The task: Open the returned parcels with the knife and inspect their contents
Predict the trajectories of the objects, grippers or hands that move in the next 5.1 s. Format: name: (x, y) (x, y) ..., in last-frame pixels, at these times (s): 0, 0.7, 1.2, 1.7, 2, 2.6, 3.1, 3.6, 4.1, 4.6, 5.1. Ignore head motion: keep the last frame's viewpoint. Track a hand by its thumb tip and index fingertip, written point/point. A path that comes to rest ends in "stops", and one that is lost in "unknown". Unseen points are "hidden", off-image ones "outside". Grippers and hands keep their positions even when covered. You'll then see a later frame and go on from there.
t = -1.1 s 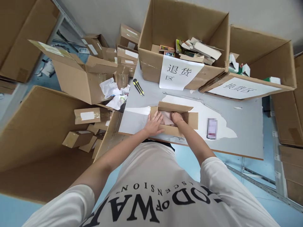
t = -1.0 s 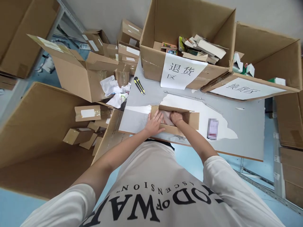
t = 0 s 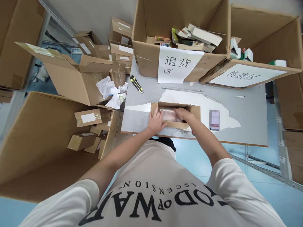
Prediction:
small open cardboard box: (174, 117) (179, 123) stops
pink book: (170, 115) (176, 115) (172, 103) (175, 108) (182, 107) (181, 110) (179, 107) (176, 108) (176, 107) (177, 94) (216, 16)
translucent white plastic sleeve: (169, 115) (176, 113) (174, 104) (170, 107) (146, 101) (138, 100) stops
left hand: (167, 123)/(163, 111) (176, 115)/(174, 97) (166, 109)/(163, 106) (163, 110)/(161, 111) (140, 100)/(140, 99) (146, 107)/(142, 97) (178, 117)/(178, 108) (169, 113)/(172, 109) (168, 113)/(169, 109) (167, 107)/(167, 102) (148, 116)/(147, 115)
right hand: (178, 116)/(175, 114) (183, 108)/(179, 109) (207, 108)/(205, 103) (180, 114)/(178, 109) (189, 111)/(187, 107) (189, 115)/(187, 111) (181, 119)/(177, 112) (187, 115)/(181, 110) (188, 118)/(184, 109) (189, 106)/(188, 95) (221, 27)/(222, 21)

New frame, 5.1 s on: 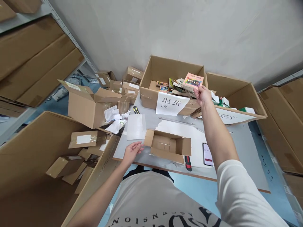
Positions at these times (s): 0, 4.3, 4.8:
pink book: (193, 82) (187, 78) (187, 78)
left hand: (142, 144)/(142, 143) (92, 83)/(86, 76) unknown
right hand: (198, 87)/(198, 84) (129, 91)/(133, 86) (103, 111)/(108, 100)

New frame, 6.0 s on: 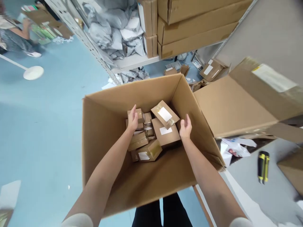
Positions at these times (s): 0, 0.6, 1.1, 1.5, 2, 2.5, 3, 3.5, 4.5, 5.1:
taped cardboard parcel with white labels: (165, 114) (165, 114) (162, 116) (157, 125) (149, 199) outside outside outside outside outside
left hand: (136, 113)/(136, 105) (152, 105)/(154, 108) (146, 108)/(150, 112) (129, 116)/(140, 117) outside/(89, 159) outside/(190, 187) outside outside outside outside
right hand: (183, 120)/(187, 114) (176, 119)/(176, 118) unknown

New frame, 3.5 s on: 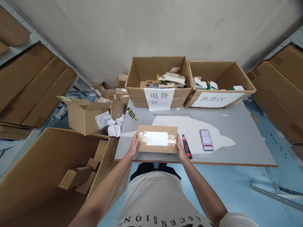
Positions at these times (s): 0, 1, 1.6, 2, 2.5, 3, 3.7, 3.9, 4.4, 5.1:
left hand: (137, 138)/(139, 131) (140, 149)/(142, 144) (140, 134)/(141, 133) (145, 135)/(145, 132) (140, 135)/(141, 133) (142, 149)/(144, 146) (141, 138)/(141, 139) (143, 138)/(144, 135) (143, 138)/(143, 133) (143, 149)/(144, 146)
right hand: (178, 141)/(178, 133) (171, 150)/(172, 146) (174, 142)/(175, 146) (175, 135)/(176, 140) (180, 138)/(179, 137) (173, 152)/(173, 147) (178, 143)/(178, 142) (178, 139)/(179, 140) (178, 137)/(179, 137) (175, 150)/(175, 147)

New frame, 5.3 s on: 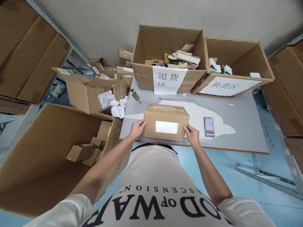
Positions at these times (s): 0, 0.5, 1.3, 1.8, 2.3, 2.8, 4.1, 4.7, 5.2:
taped cardboard parcel with white labels: (166, 122) (165, 120) (165, 120) (165, 119) (165, 118) (165, 116) (165, 115) (165, 115) (161, 114)
left hand: (146, 123)/(148, 122) (150, 117)/(150, 115) (148, 132)/(148, 128) (146, 126)/(147, 126) (147, 114)/(146, 113) (149, 117)/(145, 111) (150, 116)/(146, 111) (149, 116)/(145, 111) (144, 114)/(142, 110)
right hand: (184, 127)/(183, 124) (182, 120)/(181, 121) (177, 138)/(179, 132) (180, 131)/(179, 130) (183, 118)/(183, 118) (181, 116)/(182, 118) (182, 116)/(181, 117) (181, 116)/(181, 118) (181, 124)/(179, 123)

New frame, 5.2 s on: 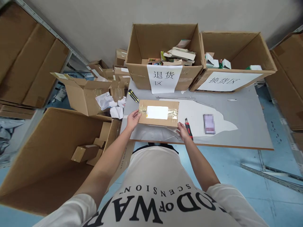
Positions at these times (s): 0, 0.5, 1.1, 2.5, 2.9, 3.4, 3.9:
taped cardboard parcel with white labels: (158, 113) (152, 111) (152, 111) (160, 115) (159, 115) (169, 115) (161, 121)
left hand: (141, 114)/(139, 110) (133, 113)/(131, 110) (132, 112)/(130, 108) (146, 121)/(143, 113) (144, 120)/(145, 115) (144, 123)/(146, 121) (138, 121)/(147, 123)
right hand: (179, 123)/(177, 122) (173, 123)/(170, 120) (173, 122)/(170, 120) (177, 129)/(178, 122) (173, 130)/(175, 121) (158, 130)/(148, 122) (147, 133)/(141, 130)

